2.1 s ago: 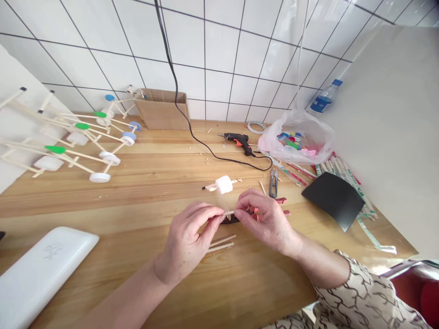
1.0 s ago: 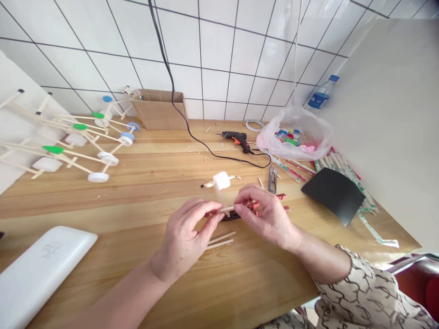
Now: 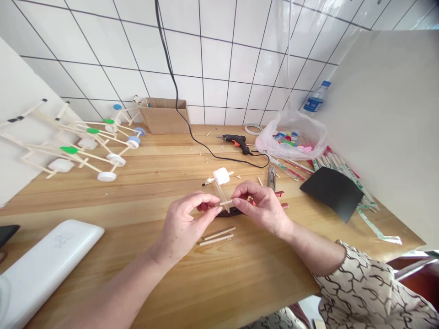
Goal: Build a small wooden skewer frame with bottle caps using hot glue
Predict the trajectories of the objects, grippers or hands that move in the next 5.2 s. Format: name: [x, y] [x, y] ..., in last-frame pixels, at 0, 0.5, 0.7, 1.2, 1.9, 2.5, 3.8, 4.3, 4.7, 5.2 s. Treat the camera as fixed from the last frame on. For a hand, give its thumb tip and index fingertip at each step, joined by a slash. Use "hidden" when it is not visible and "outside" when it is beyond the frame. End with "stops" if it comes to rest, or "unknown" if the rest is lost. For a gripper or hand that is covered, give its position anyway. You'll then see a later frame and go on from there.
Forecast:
left hand: [219, 206]/[221, 206] [218, 202]/[221, 207] [218, 203]/[221, 208] [218, 203]/[221, 208] [218, 203]/[220, 208] [218, 204]/[220, 207] [219, 204]/[221, 209] [215, 201]/[216, 204] [208, 193]/[208, 196] [218, 203]/[217, 203]
right hand: [235, 200]/[235, 202] [233, 200]/[235, 205] [233, 200]/[235, 205] [233, 199]/[236, 205] [233, 200]/[236, 205] [234, 200]/[236, 205] [233, 199]/[235, 205] [237, 193]/[239, 199] [243, 186]/[244, 193] [232, 200]/[235, 203]

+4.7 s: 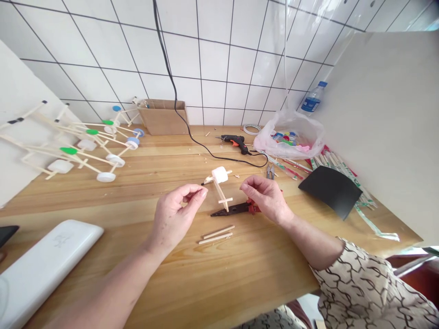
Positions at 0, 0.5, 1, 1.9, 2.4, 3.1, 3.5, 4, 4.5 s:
left hand: [206, 191]/[207, 195] [216, 201]/[216, 202] [217, 201]/[219, 207] [217, 202]/[219, 207] [216, 201]/[218, 205] [217, 202]/[218, 207] [217, 203]/[218, 206] [211, 197]/[210, 201] [208, 194]/[208, 199]
right hand: [241, 184]/[243, 192] [231, 198]/[233, 201] [230, 198]/[234, 204] [231, 198]/[234, 204] [232, 196]/[235, 203] [232, 196]/[235, 202] [231, 195]/[235, 203] [240, 188]/[241, 195] [242, 189]/[242, 193]

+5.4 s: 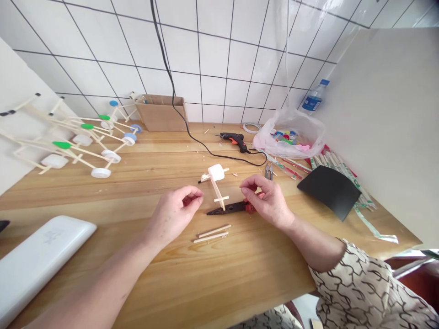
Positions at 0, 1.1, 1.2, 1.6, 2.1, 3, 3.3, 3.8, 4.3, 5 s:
left hand: [203, 198]/[204, 200] [192, 196]/[196, 197] [192, 197]/[195, 197] [191, 195]/[196, 197] [190, 191]/[194, 192] [208, 176]/[204, 169] [210, 178]/[206, 173] [207, 176]/[207, 176] [208, 176]/[208, 177] [204, 180]/[200, 175]
right hand: [243, 189]/[242, 190] [241, 181]/[239, 178] [236, 179]/[235, 175] [250, 175]/[247, 175] [256, 175]/[252, 176] [250, 181]/[248, 183] [249, 182]/[247, 184] stops

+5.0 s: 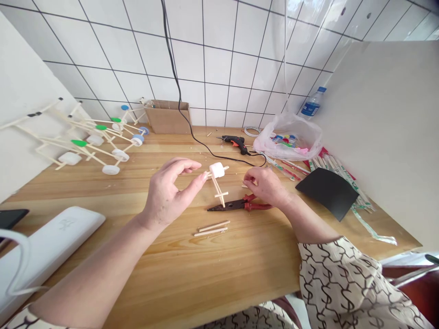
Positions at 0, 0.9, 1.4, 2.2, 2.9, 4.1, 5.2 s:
left hand: [205, 175]/[202, 170] [199, 186]/[199, 188] [199, 187]/[199, 188] [196, 188]/[198, 190] stops
right hand: [246, 182]/[245, 184] [248, 184]/[246, 185] [248, 185]/[247, 187] [257, 184]/[254, 185] [236, 186]/[240, 195] [227, 194]/[223, 189] [221, 197]/[220, 197]

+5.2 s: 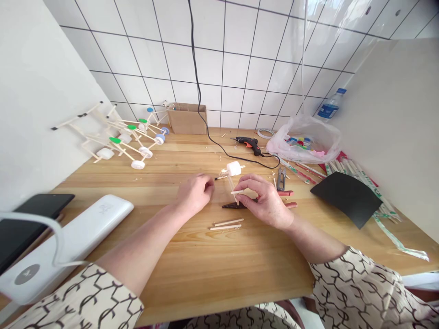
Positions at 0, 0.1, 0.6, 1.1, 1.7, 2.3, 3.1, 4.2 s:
right hand: [237, 194]/[236, 194] [237, 195]/[236, 195] [238, 194]/[235, 193] [238, 196]/[234, 194] [239, 197]/[234, 191] [252, 182]/[254, 188] [278, 159]/[281, 172] [270, 171]/[273, 175]

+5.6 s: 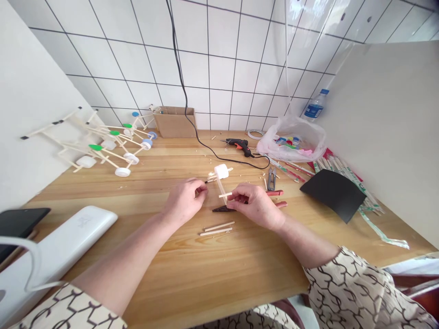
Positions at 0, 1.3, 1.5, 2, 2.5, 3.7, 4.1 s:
right hand: [227, 204]/[228, 204] [238, 203]/[237, 208] [241, 204]/[238, 209] [265, 191]/[265, 195] [281, 175]/[274, 169] [272, 171]/[267, 168] [269, 172]/[265, 170]

